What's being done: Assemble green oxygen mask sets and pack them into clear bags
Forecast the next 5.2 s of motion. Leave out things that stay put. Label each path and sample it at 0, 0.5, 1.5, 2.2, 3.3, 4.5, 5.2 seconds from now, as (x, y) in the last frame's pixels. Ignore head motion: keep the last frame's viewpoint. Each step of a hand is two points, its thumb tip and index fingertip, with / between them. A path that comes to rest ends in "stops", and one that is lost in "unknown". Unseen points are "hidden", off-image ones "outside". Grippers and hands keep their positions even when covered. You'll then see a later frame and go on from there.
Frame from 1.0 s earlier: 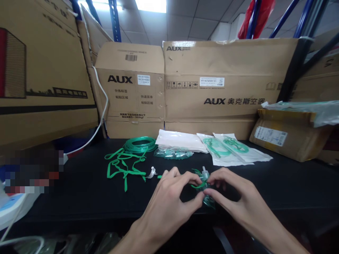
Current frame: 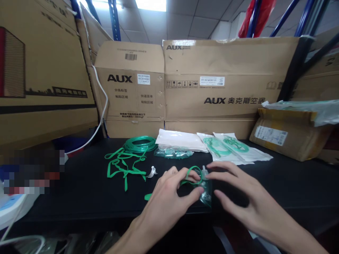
clear green oxygen mask: (206, 189) (200, 184) (200, 187) (203, 180) (207, 178) (207, 181) (203, 183)
green elastic strap: (186, 181) (171, 194) (186, 202) (183, 188) (198, 179) (199, 182) (189, 183)
left hand: (200, 189)/(199, 183) (176, 166)/(181, 167) (180, 172)/(188, 170) (173, 162)/(175, 153) (192, 183)/(198, 184) (192, 183)/(199, 186) (193, 187)/(195, 185)
right hand: (216, 193)/(206, 180) (209, 197)/(198, 174) (206, 208)/(195, 177) (207, 182)/(200, 170) (211, 173)/(203, 169) (210, 176)/(201, 170) (209, 176)/(205, 172)

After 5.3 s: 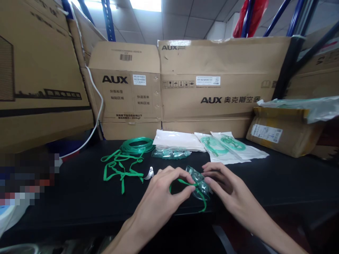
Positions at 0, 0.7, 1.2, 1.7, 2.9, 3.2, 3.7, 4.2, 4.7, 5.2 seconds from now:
clear green oxygen mask: (199, 183) (194, 183) (195, 181) (196, 182) (198, 185) (199, 185) (203, 177) (219, 166) (218, 174) (212, 169)
green elastic strap: (186, 183) (183, 192) (182, 191) (183, 191) (185, 195) (188, 193) (191, 197) (193, 179) (194, 186) (191, 186)
left hand: (190, 187)/(192, 185) (196, 192)/(201, 184) (190, 188)/(194, 185) (192, 191)/(197, 186) (194, 192)/(199, 187) (194, 191)/(199, 186) (192, 193)/(201, 187) (181, 190)/(182, 189) (177, 193)/(179, 194) (144, 131)/(141, 130)
right hand: (206, 178)/(202, 174) (205, 186)/(199, 190) (209, 181)/(207, 187) (202, 185)/(203, 171) (209, 183)/(210, 192) (214, 182)/(217, 190) (204, 181)/(199, 170) (221, 171)/(216, 160) (216, 185)/(210, 175) (208, 180)/(203, 175)

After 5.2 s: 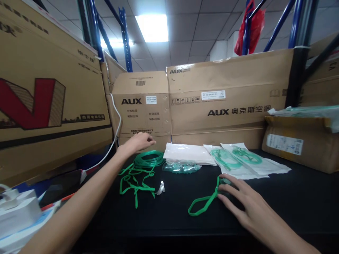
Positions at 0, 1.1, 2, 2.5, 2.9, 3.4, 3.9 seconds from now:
clear green oxygen mask: (225, 185) (227, 185) (239, 183) (256, 162) (217, 206) (221, 208) (217, 211)
green elastic strap: (204, 202) (205, 203) (264, 229) (257, 185) (224, 181) (220, 183) (221, 185)
coiled green tubing: (149, 157) (147, 133) (207, 208) (204, 206) (201, 206) (198, 209) (197, 209)
left hand: (156, 145)/(153, 144) (142, 122)/(139, 122) (186, 189)/(186, 185) (203, 236)/(204, 228) (201, 212)/(202, 209) (194, 207)/(199, 206) (201, 233)/(203, 208)
right hand: (221, 197)/(216, 191) (221, 196)/(217, 192) (235, 182)/(229, 171) (250, 171)/(246, 158) (215, 212)/(206, 196) (214, 214)/(208, 197) (214, 222)/(204, 200)

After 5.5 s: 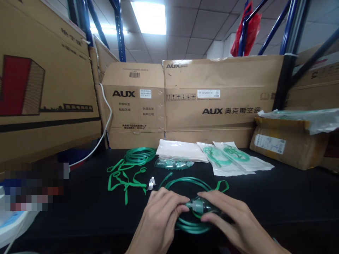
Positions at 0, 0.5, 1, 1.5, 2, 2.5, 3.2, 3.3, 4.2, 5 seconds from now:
green elastic strap: (222, 186) (223, 186) (225, 187) (223, 187) (232, 193) (231, 192) (231, 192) (231, 192) (238, 194) (236, 197)
left hand: (179, 203)/(189, 206) (179, 204)/(188, 210) (180, 206)/(187, 212) (180, 205)/(187, 210) (183, 204)/(190, 207) (187, 208)/(193, 210) (184, 209)/(192, 212) (184, 208)/(192, 211) (188, 207)/(193, 204) (184, 204)/(191, 209)

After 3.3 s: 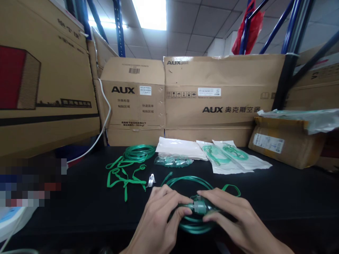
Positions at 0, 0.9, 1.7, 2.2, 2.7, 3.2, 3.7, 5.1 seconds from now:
green elastic strap: (231, 189) (239, 191) (237, 194) (236, 192) (231, 186) (237, 192) (235, 192) (237, 195)
left hand: (184, 205)/(192, 208) (188, 204)/(194, 201) (184, 201)/(192, 206) (184, 203)/(192, 207) (188, 208)/(198, 204) (182, 204)/(196, 208) (180, 204)/(195, 210) (181, 204)/(192, 207)
right hand: (206, 214)/(197, 202) (209, 212)/(203, 194) (205, 214)/(200, 201) (208, 213)/(200, 195) (219, 213)/(201, 196) (209, 218)/(198, 196) (208, 217)/(196, 196) (209, 217)/(199, 196)

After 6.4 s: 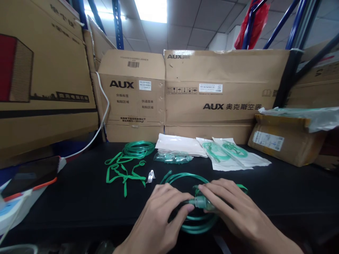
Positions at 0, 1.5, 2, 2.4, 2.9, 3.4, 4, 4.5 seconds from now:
green elastic strap: (241, 188) (232, 185) (232, 181) (240, 188) (196, 219) (193, 220) (227, 215) (256, 210)
left hand: (188, 206)/(195, 202) (180, 201)/(194, 205) (189, 204)/(198, 196) (186, 203)/(194, 201) (181, 202)/(191, 209) (181, 204)/(190, 209) (190, 208)/(196, 202) (183, 203)/(195, 208)
right hand: (216, 206)/(199, 190) (205, 209)/(196, 191) (209, 206)/(201, 190) (212, 214)/(203, 192) (208, 213)/(199, 195) (206, 212)/(198, 196) (214, 208)/(199, 192) (210, 210)/(197, 195)

